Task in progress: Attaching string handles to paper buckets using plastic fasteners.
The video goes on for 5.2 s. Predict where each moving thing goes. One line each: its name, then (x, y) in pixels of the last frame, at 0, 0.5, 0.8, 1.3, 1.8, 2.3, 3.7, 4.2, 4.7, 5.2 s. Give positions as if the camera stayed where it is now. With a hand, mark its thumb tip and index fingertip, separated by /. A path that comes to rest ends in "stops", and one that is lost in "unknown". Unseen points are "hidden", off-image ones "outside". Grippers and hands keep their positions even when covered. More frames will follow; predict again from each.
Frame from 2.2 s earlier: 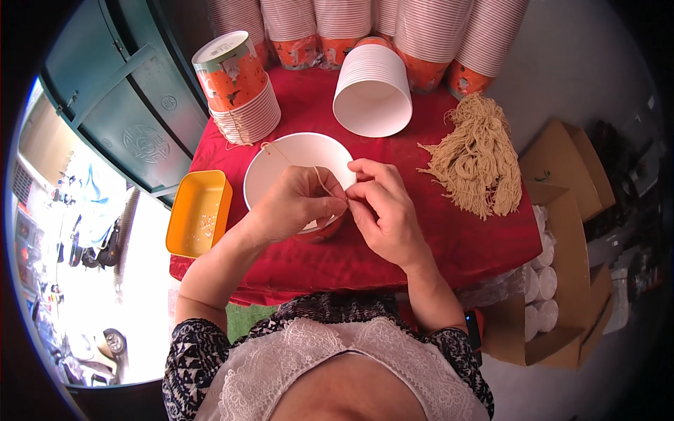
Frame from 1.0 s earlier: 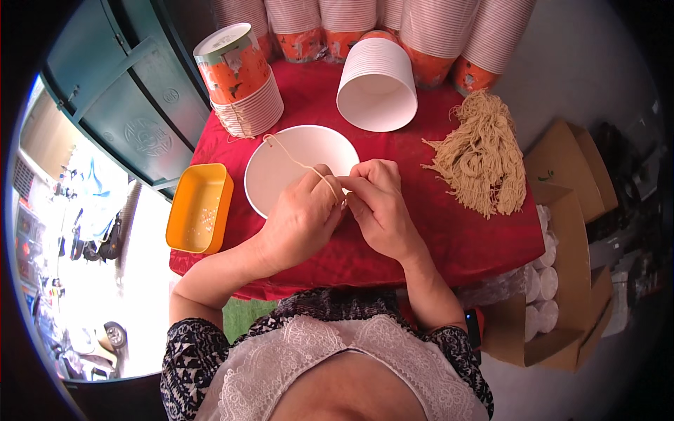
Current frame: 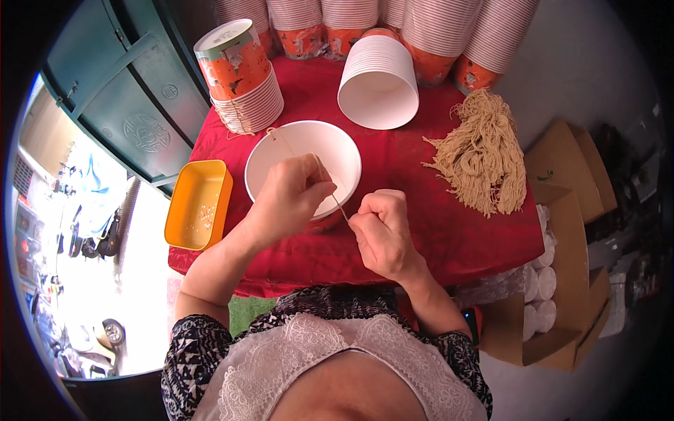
orange Halloween paper bucket: (303, 174) (301, 174) (303, 174) (306, 175) (305, 176) (305, 176) (305, 175) (288, 128) (153, 109) (173, 55)
tan twine string: (324, 177) (297, 150) (296, 151) (312, 167) (313, 167) (311, 166) (337, 215) hidden hidden hidden
left hand: (330, 188)/(321, 188) (343, 189)/(343, 189) (332, 193)/(335, 188) (326, 220)/(331, 213) (332, 214)/(332, 206) (329, 213)/(333, 201) (313, 222)/(311, 198) (263, 210)/(258, 191) (129, 175)/(123, 173) (138, 71)/(135, 70)
right hand: (355, 220)/(358, 223) (347, 200)/(352, 194) (346, 200)/(350, 197) (345, 200)/(355, 197) (344, 209)/(345, 205) (348, 209)/(346, 213) (356, 211)/(345, 188) (356, 184)/(358, 181) (338, 161)/(337, 128) (352, 164)/(348, 162)

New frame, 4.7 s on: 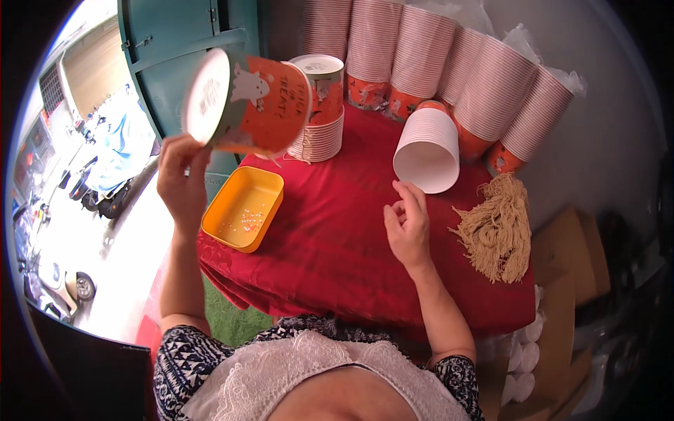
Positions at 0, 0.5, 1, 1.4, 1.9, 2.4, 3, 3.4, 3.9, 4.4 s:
orange Halloween paper bucket: (251, 104) (275, 64) (308, 60) (316, 76) (317, 86) stops
left hand: (202, 151)/(199, 146) (237, 60)/(233, 57) (289, 43)/(287, 39) (310, 59)/(307, 53) (309, 69)/(311, 64) (311, 74)/(310, 68) (310, 77)/(309, 73) (303, 83)/(306, 76) (372, 155)/(373, 153) (390, 205)/(391, 203)
right hand: (387, 209)/(395, 181) (391, 215)/(387, 213) (390, 218)/(387, 217) (389, 220)/(385, 219) (389, 221)/(386, 220) (390, 222)/(386, 220) (389, 222)/(387, 221) (388, 218)/(385, 216) (445, 177)/(448, 170) (451, 150)/(450, 146)

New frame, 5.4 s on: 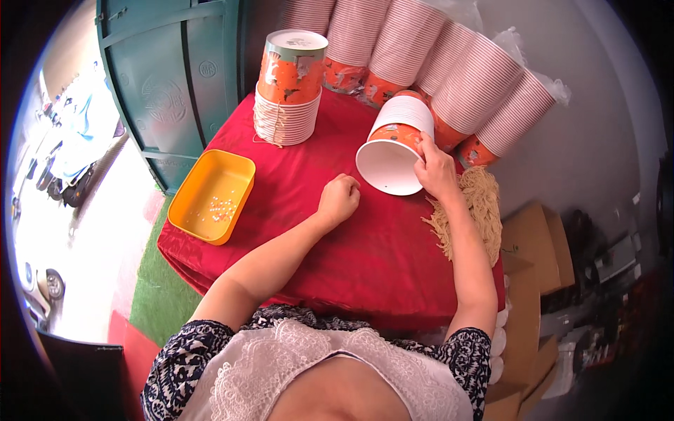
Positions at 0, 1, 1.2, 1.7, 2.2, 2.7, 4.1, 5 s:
orange Halloween paper bucket: (394, 158) (358, 219) (359, 221) (356, 231) (357, 228) (361, 225) (352, 220) (352, 211)
left hand: (352, 188)/(355, 186) (357, 255)/(376, 185) (354, 261)/(377, 192) (357, 274)/(371, 223) (364, 264)/(370, 255) (359, 255)/(366, 249) (327, 238)/(333, 231) (198, 183)/(194, 187)
right hand: (421, 157)/(422, 147) (411, 206)/(411, 199) (418, 229)/(400, 229) (389, 251)/(382, 249) (385, 261)/(381, 253) (371, 258)/(373, 253) (373, 251)/(382, 249) (442, 255)/(445, 249)

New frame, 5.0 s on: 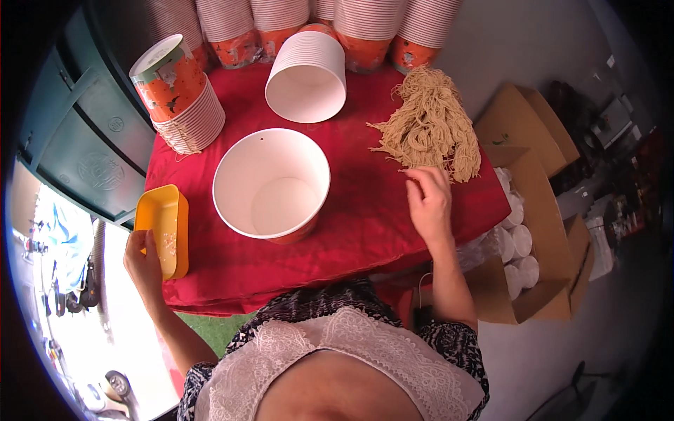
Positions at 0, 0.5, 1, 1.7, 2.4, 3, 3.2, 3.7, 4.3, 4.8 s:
tan twine string: hidden hidden hidden (393, 186) (372, 189) (362, 205) (358, 213) (356, 214) (365, 201) (368, 198)
left hand: (146, 231)/(146, 236) (162, 228)/(163, 230) (187, 226)/(187, 229) (235, 236)/(243, 216) (300, 244)/(285, 212) (304, 256)/(298, 246) (307, 261)/(297, 250) (291, 253)/(290, 244) (257, 220)/(252, 219) (245, 213)/(248, 211)
right hand: (410, 182)/(410, 173) (479, 168)/(479, 163) (472, 164)/(475, 162) (369, 234)/(374, 235) (339, 216)/(320, 222) (330, 247)/(324, 230) (318, 251)/(317, 242) (307, 248)/(312, 253) (310, 217)/(313, 223) (302, 204)/(307, 214)

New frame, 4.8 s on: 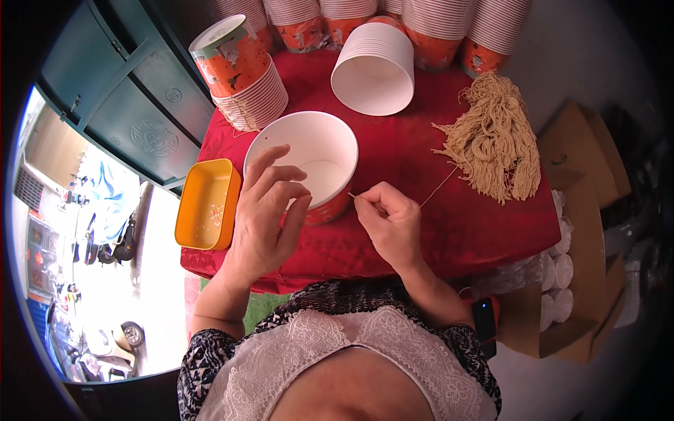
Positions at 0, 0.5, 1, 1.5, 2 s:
tan twine string: (425, 202) (421, 206) (416, 213) (415, 217) (410, 224)
left hand: (298, 198)/(302, 196) (300, 193)/(302, 191) (328, 186)/(339, 173) (333, 182)/(334, 179) (322, 179)/(317, 176)
right hand: (358, 198)/(361, 208) (353, 192)/(357, 203) (346, 193)/(349, 195) stops

